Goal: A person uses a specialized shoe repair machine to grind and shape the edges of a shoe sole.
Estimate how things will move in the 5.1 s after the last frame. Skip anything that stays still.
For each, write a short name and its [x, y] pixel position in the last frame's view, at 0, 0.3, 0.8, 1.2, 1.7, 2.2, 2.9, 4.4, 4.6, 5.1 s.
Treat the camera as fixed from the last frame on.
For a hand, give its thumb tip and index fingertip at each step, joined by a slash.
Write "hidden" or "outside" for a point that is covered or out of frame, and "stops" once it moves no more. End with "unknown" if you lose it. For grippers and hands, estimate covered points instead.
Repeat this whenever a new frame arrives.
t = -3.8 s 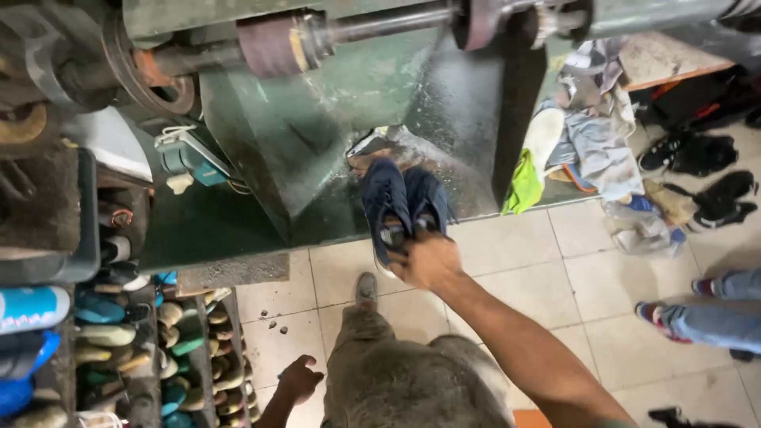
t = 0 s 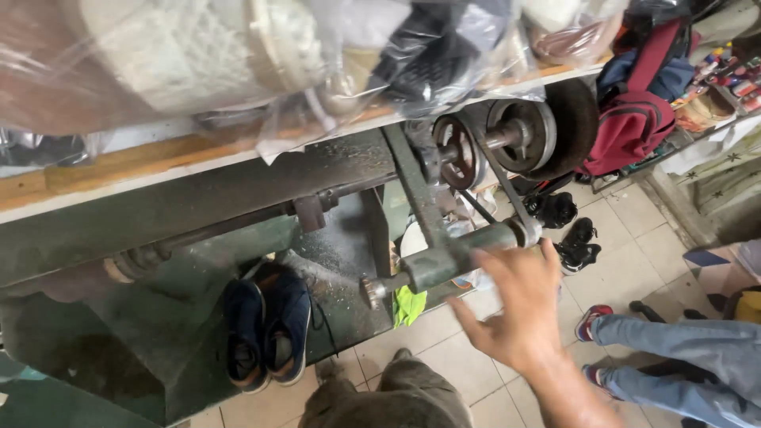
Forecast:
navy sneaker with brown sole: [287, 326] [287, 326] [287, 326] [287, 326] [287, 326] [309, 375] [302, 398] [280, 362] [279, 367] [283, 390]
right hand: [455, 301]/[477, 257] [386, 383]/[405, 313] [368, 335]/[378, 281] [379, 346]/[378, 283] [266, 394]/[275, 348] outside/[308, 411] [326, 418]/[333, 418] outside/[329, 409] outside/[323, 402] outside

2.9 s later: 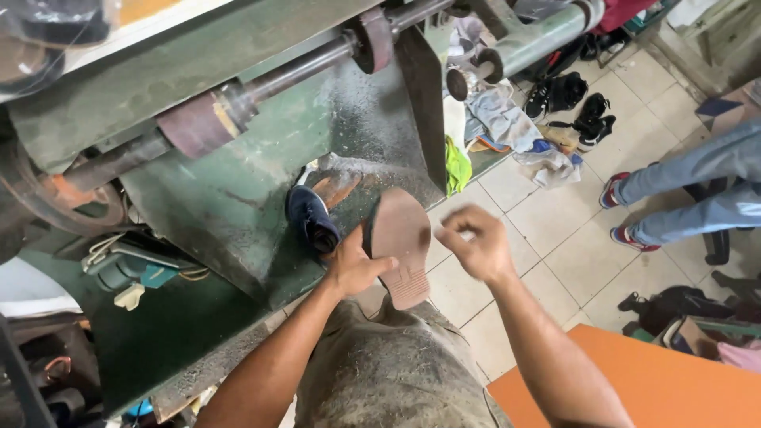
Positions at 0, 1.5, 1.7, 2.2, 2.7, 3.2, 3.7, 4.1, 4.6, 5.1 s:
navy sneaker with brown sole: [401, 246] [369, 229] [369, 232] [385, 238] [389, 240] [381, 211] [341, 201] stops
cream power switch handle: [130, 296] [130, 296] [130, 296] [130, 296] [130, 296] [130, 296] [130, 296] [130, 296] [115, 288] [85, 280]
left hand: [401, 261]/[386, 225] [344, 207]/[336, 212] [351, 209]/[335, 217] [410, 246]/[369, 220] [412, 252]/[364, 221] [393, 289]/[351, 257] [268, 418]/[267, 415] [142, 311]/[115, 303] [114, 297]/[121, 297] [79, 287]/[84, 295]
right hand: [439, 234]/[445, 232] [424, 275]/[425, 252] [409, 290]/[419, 246] [421, 293]/[422, 263] [436, 286]/[419, 234] [401, 223]/[393, 230] [377, 221]/[387, 205] [126, 300]/[144, 242] [114, 219]/[124, 217] [126, 221]/[139, 234]

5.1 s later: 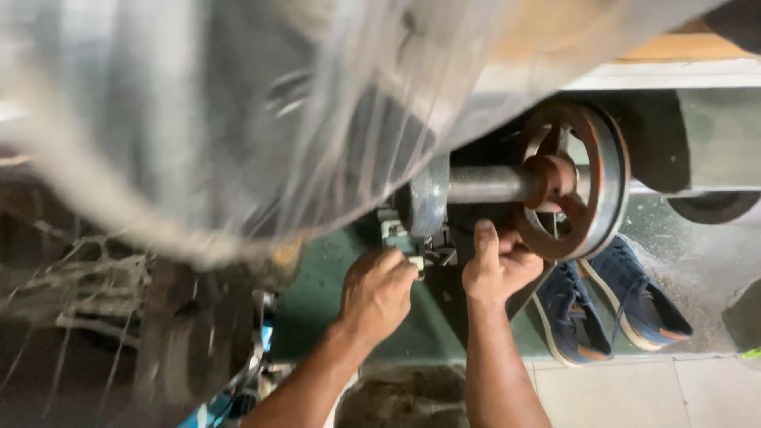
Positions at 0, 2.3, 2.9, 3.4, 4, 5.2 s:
cream power switch handle: [411, 265] [408, 266] [413, 280] [411, 295] [410, 293] [407, 267]
left hand: [406, 270]/[406, 282] [407, 285]/[403, 293] [416, 297]/[409, 300] [411, 310]/[409, 315] [415, 302]/[409, 312] [403, 296]/[405, 299]
right hand: [484, 223]/[491, 247] [417, 322]/[434, 300] [459, 287]/[516, 254] [474, 231]/[494, 256] [493, 233]/[504, 263] [421, 313]/[435, 282]

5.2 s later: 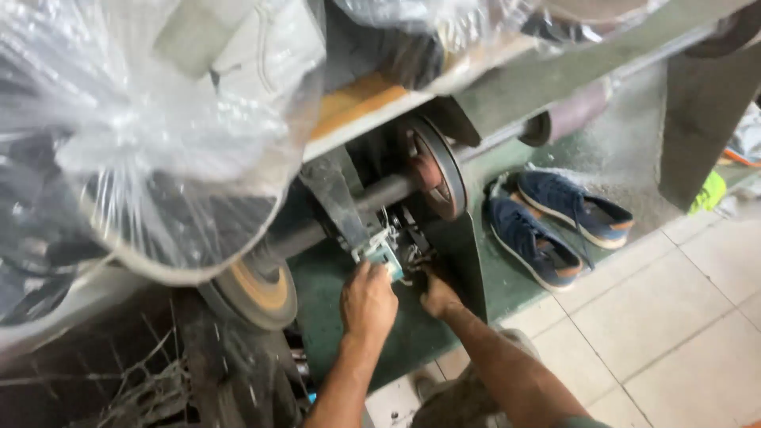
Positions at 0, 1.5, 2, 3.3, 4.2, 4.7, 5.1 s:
navy sneaker with brown sole: [575, 208] [618, 239] [740, 283] outside outside outside outside
left hand: [381, 283]/[384, 284] [741, 311]/[623, 287] outside/[753, 270] outside outside outside outside
right hand: [425, 299]/[424, 268] [727, 270]/[706, 251] outside outside outside outside outside

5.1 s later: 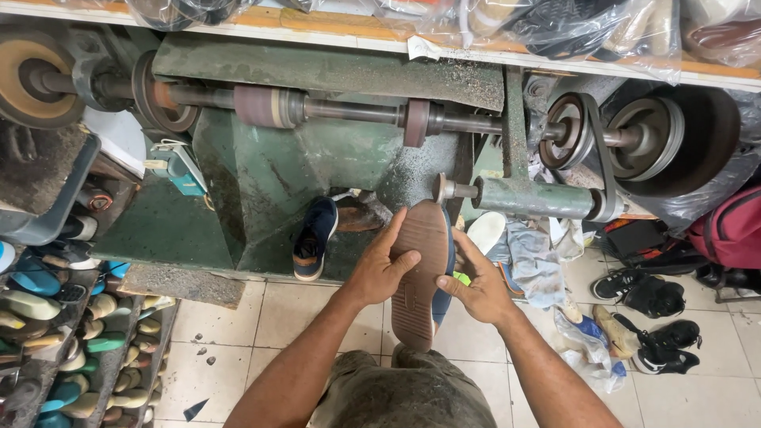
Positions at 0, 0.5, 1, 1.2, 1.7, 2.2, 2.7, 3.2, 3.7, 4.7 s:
navy sneaker with brown sole: [421, 272] [420, 272] [421, 273] [420, 273] [418, 276] [412, 277] [406, 278] stops
left hand: [417, 252]/[404, 208] [417, 252]/[404, 207] [416, 252]/[404, 207] [417, 253]/[405, 208] [415, 251]/[404, 206] [414, 248]/[404, 203] [411, 243]/[404, 200] [409, 238]/[403, 197] [411, 235]/[401, 196] [411, 224]/[397, 192]
right hand: [440, 280]/[449, 228] [442, 278]/[451, 229] [439, 280]/[448, 229] [440, 280]/[449, 231] [441, 280]/[450, 231] [430, 277]/[442, 226] [424, 273]/[437, 222] [423, 269]/[435, 220] [427, 262]/[437, 217] [431, 246]/[436, 208]

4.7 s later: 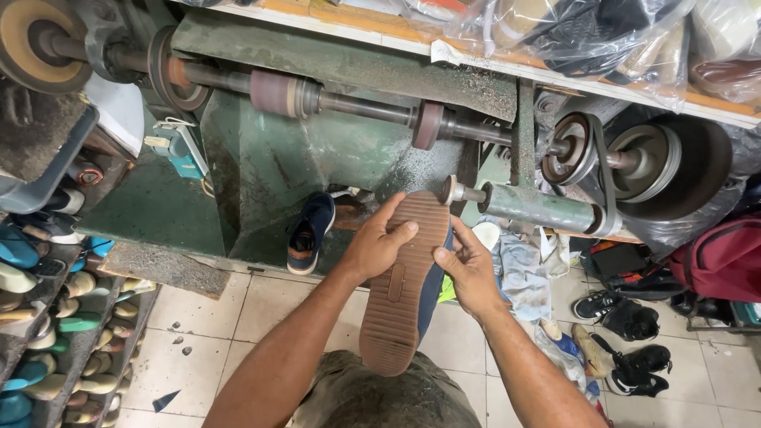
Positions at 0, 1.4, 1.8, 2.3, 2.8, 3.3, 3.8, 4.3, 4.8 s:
navy sneaker with brown sole: [407, 281] [416, 268] [413, 273] [414, 278] [422, 264] [424, 264] [422, 272] [418, 278] [425, 265]
left hand: [418, 223]/[406, 192] [426, 207]/[409, 186] [424, 212]/[406, 188] [419, 255]/[410, 214] [419, 255]/[412, 215] [421, 249]/[413, 209] [420, 244]/[413, 204] [419, 237]/[412, 201] [420, 252]/[413, 211]
right hand: [436, 246]/[443, 210] [441, 221]/[442, 201] [440, 232]/[444, 203] [431, 290]/[452, 238] [437, 284]/[456, 240] [437, 279]/[456, 230] [433, 277]/[455, 225] [431, 270]/[451, 221] [436, 284]/[455, 236]

